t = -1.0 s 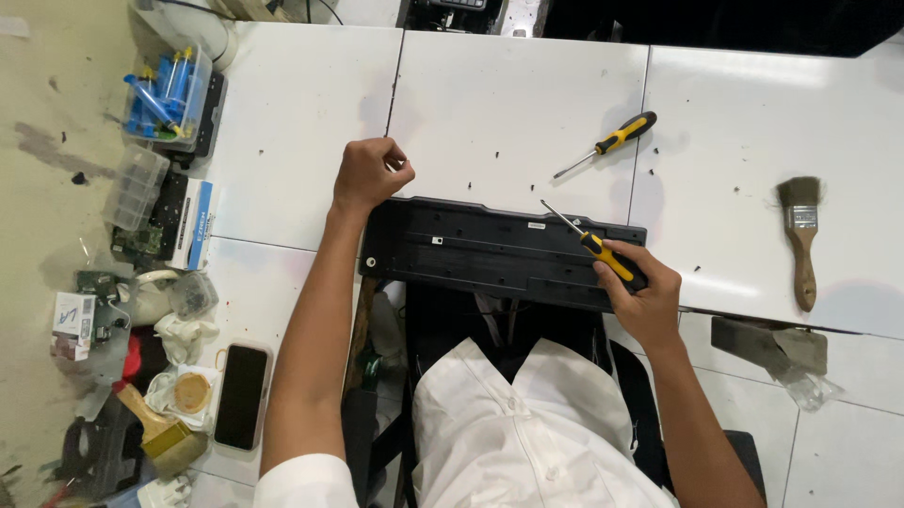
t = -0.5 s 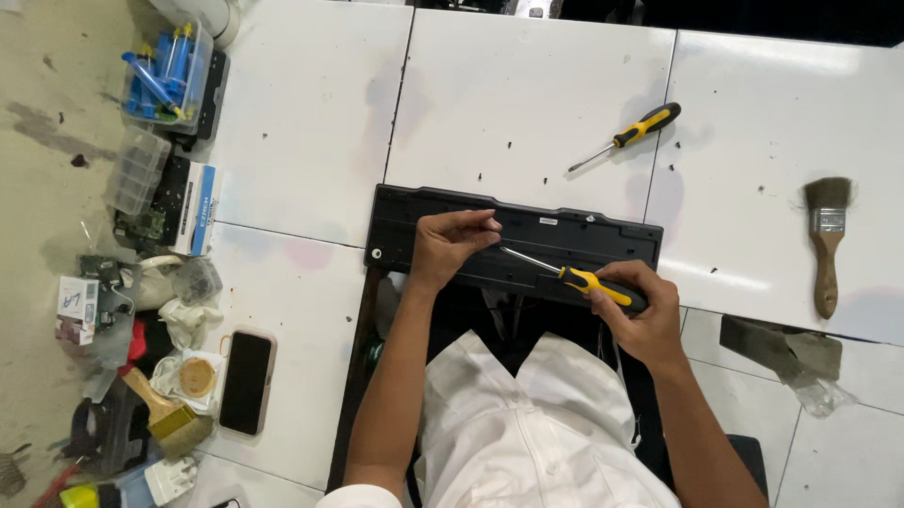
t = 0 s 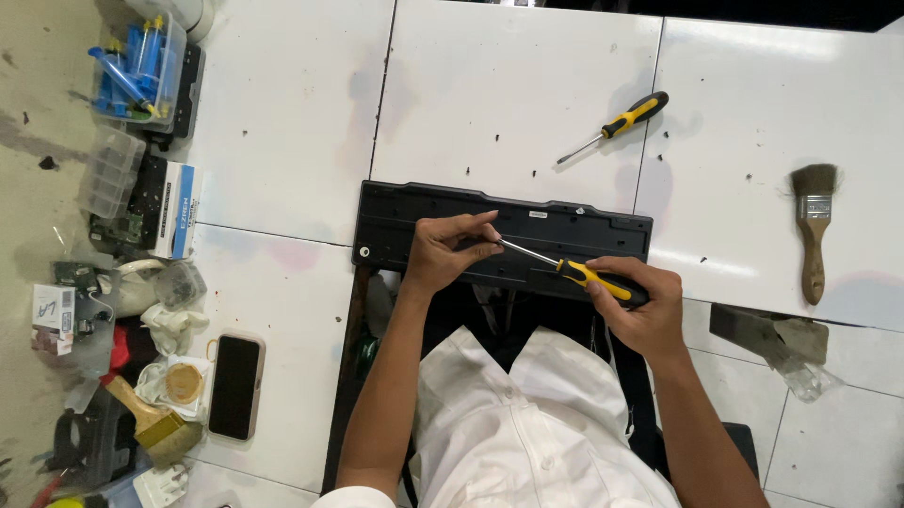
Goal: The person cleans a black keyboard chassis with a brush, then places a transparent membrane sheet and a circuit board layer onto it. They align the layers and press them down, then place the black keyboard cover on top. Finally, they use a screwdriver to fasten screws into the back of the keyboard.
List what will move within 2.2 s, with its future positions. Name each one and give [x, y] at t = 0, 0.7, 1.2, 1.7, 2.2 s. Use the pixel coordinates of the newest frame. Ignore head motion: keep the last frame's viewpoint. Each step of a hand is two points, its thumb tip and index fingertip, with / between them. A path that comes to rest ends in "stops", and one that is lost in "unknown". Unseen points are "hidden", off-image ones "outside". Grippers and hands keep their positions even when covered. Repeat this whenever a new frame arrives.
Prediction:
yellow and black screwdriver: [575, 271] [574, 281] [573, 284] [575, 288] [574, 295]
small black screw: [500, 241] [497, 253] [495, 257] [496, 261] [498, 271]
left hand: [502, 250]/[497, 212] [499, 262]/[494, 227] [497, 264]/[495, 232] [499, 267]/[497, 239] [500, 274]/[507, 254]
right hand: [590, 279]/[589, 263] [589, 286]/[587, 271] [588, 291]/[585, 274] [591, 292]/[588, 277] [588, 301]/[583, 285]

